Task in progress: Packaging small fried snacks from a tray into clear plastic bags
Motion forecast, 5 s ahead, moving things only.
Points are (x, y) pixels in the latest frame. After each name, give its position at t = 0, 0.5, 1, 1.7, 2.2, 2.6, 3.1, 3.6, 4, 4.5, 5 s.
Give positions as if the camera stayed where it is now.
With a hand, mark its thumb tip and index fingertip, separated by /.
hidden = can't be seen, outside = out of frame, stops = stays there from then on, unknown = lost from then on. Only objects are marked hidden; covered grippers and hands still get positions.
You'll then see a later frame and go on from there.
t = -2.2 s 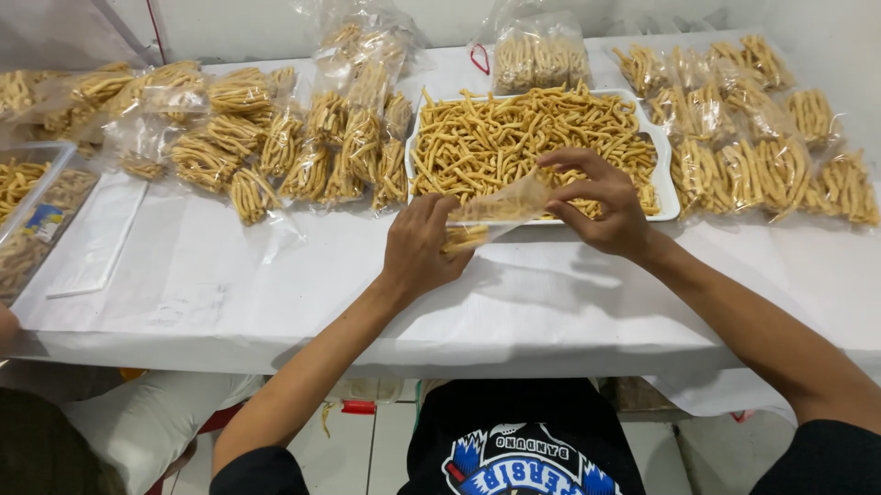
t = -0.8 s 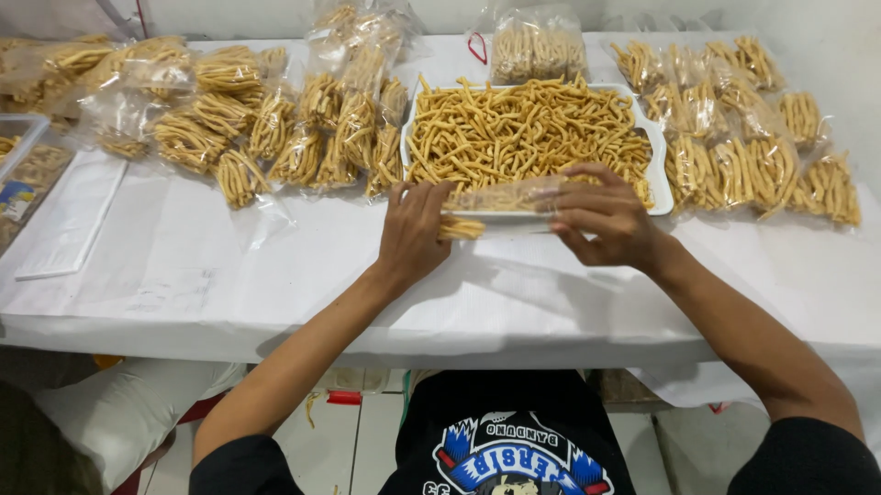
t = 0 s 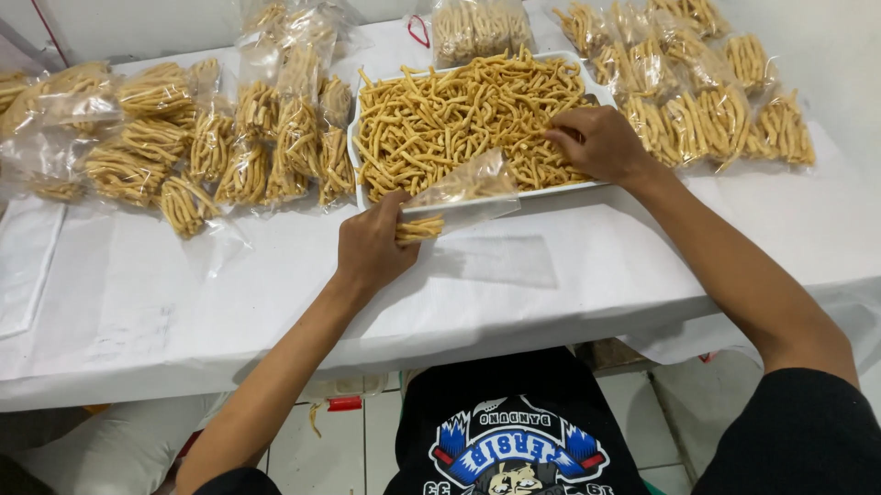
clear plastic bag partly filled with snack sticks: (457, 201) (456, 199) (455, 198) (452, 194) (453, 193) (462, 209) (461, 207) (463, 208) (462, 207) (460, 204) (445, 183)
right hand: (542, 139)/(549, 132) (551, 128)/(552, 110) (548, 139)/(552, 132) (540, 140)/(542, 127) (514, 156)/(510, 149) (516, 151)/(511, 145) (527, 148)/(521, 136) (525, 123)/(509, 114) (534, 125)/(529, 111) (517, 160)/(517, 150) (499, 185)/(494, 164)

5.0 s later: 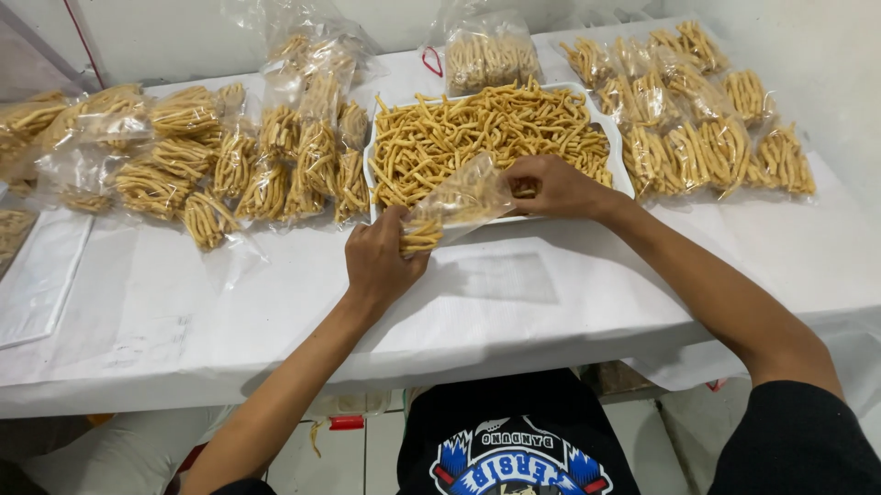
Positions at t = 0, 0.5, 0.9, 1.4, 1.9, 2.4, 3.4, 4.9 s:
clear plastic bag partly filled with snack sticks: (457, 205) (455, 206) (461, 211) (450, 203) (449, 202) (451, 202) (455, 209) (454, 243)
left hand: (427, 244)/(404, 221) (428, 243)/(409, 219) (433, 244)/(411, 227) (435, 242)/(405, 223) (434, 240)/(404, 221) (436, 241)/(406, 220) (435, 243)/(408, 220) (452, 252)/(443, 230)
right hand: (508, 208)/(504, 187) (508, 208)/(507, 190) (518, 183)/(515, 172) (492, 203)/(495, 188) (491, 213)/(505, 192) (480, 215)/(490, 194) (526, 139)/(528, 125) (457, 241)/(461, 235)

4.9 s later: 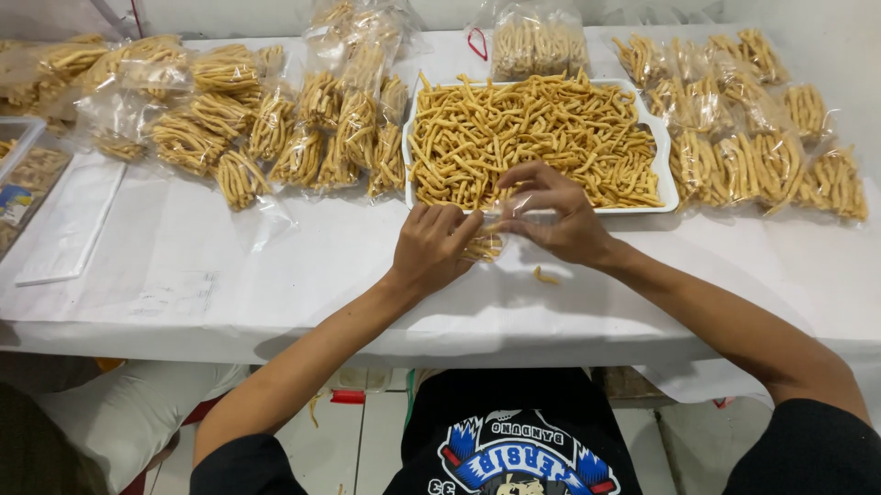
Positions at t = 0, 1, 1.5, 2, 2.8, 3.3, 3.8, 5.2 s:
clear plastic bag partly filled with snack sticks: (493, 230) (491, 192) (496, 194) (482, 212) (491, 193) (496, 196) (508, 201) (495, 194)
single curved fried snack stick: (544, 278) (544, 278) (640, 181) hidden hidden hidden hidden hidden
left hand: (487, 238)/(481, 215) (468, 228)/(442, 200) (479, 234)/(449, 202) (485, 235)/(462, 201) (476, 227)/(454, 192) (469, 229)/(464, 197) (475, 238)/(473, 200) (477, 222)/(457, 199)
right hand: (498, 227)/(504, 221) (563, 255)/(584, 247) (585, 184)/(588, 187) (486, 220)/(481, 208) (520, 191)/(526, 193) (519, 202)/(524, 208) (529, 206)/(530, 206) (531, 197)/(528, 173)

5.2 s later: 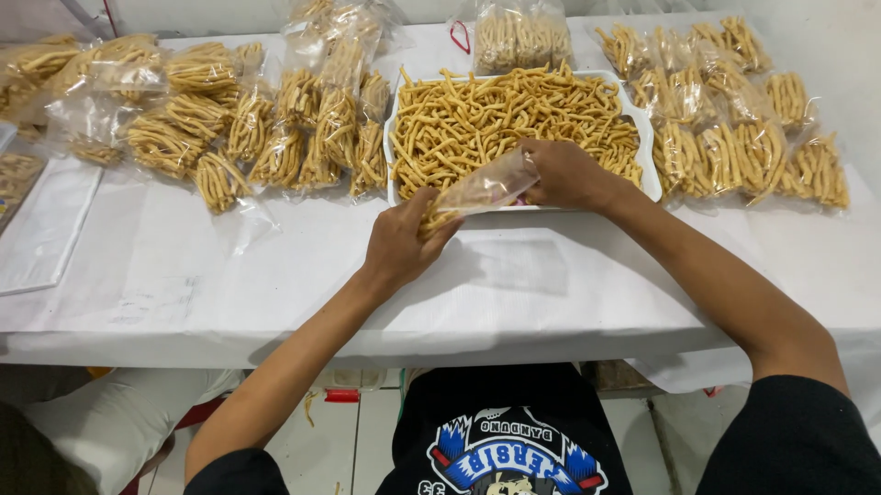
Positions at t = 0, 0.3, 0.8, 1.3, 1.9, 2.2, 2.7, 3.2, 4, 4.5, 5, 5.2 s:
clear plastic bag partly filled with snack sticks: (479, 191) (470, 186) (446, 161) (453, 168) (474, 184) (481, 191) (483, 196) (478, 194) (489, 212) (485, 228) (475, 230) (482, 209)
left hand: (462, 220)/(442, 197) (453, 213)/(432, 199) (433, 196)/(411, 183) (454, 213)/(415, 187) (461, 217)/(431, 189) (462, 223)/(438, 195) (471, 230)/(440, 193) (467, 229)/(438, 195) (476, 240)/(450, 199) (480, 251)/(466, 210) (477, 247)/(460, 201) (469, 236)/(446, 197)
right hand: (518, 193)/(514, 168) (510, 192)/(507, 171) (466, 186)/(471, 153) (479, 189)/(486, 175) (529, 192)/(532, 180) (542, 170)/(544, 165) (540, 204)/(541, 203) (560, 174)/(548, 163) (533, 195)/(531, 188) (488, 227)/(486, 225) (498, 234)/(472, 237) (537, 256)/(481, 197)

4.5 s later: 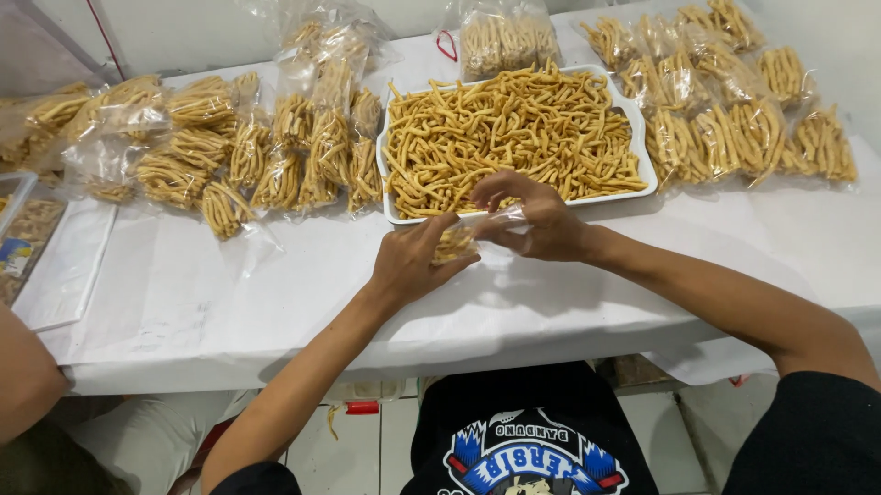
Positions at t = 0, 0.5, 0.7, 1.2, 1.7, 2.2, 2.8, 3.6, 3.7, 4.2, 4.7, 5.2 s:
clear plastic bag partly filled with snack sticks: (474, 234) (465, 237) (469, 215) (467, 226) (473, 210) (467, 209) (471, 214) (469, 218) (469, 220) (471, 217) (474, 210) (447, 199)
left hand: (473, 256)/(455, 218) (470, 253)/(449, 209) (462, 243)/(436, 206) (465, 247)/(443, 203) (454, 244)/(433, 208) (453, 237)/(428, 215) (457, 241)/(433, 221) (460, 244)/(436, 227) (461, 244)/(435, 227) (458, 247)/(436, 227) (463, 241)/(432, 201) (440, 229)/(370, 172)
right hand: (475, 233)/(473, 231) (485, 239)/(461, 244) (522, 259)/(465, 204) (471, 269)/(444, 227) (533, 172)/(546, 190) (551, 189)/(577, 172) (528, 188)/(526, 158) (501, 108)/(505, 71) (499, 115)/(497, 87) (538, 131)/(528, 117) (556, 100)/(551, 92) (551, 116)/(547, 110)

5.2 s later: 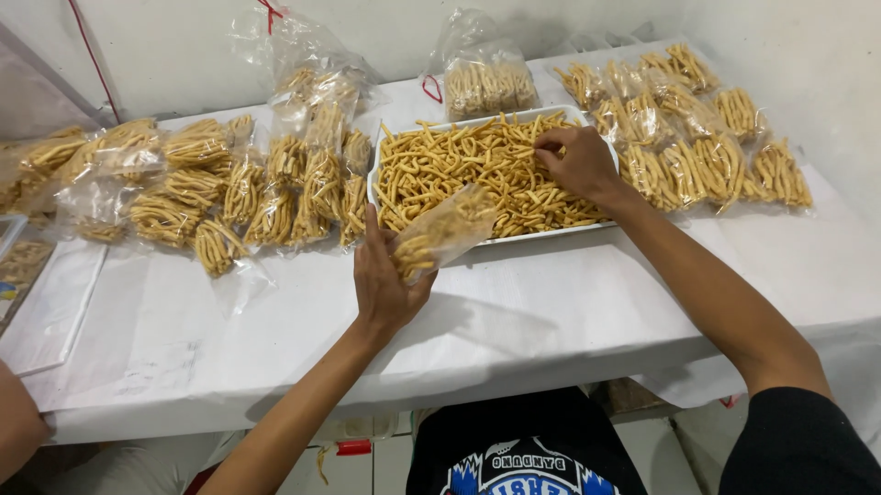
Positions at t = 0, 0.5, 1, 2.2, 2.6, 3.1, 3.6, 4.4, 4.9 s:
clear plastic bag partly filled with snack sticks: (442, 234) (461, 255) (458, 245) (463, 255) stops
left hand: (435, 262)/(367, 210) (455, 289)/(424, 256) (450, 271)/(425, 247) (451, 281)/(422, 260) stops
right hand: (535, 154)/(531, 149) (526, 177)/(517, 157) (545, 175)/(535, 153) (506, 169)/(492, 161) (520, 132)/(510, 127) (527, 202)/(528, 176) (525, 171)/(528, 164) (531, 171)/(531, 164) (534, 180)/(525, 169)

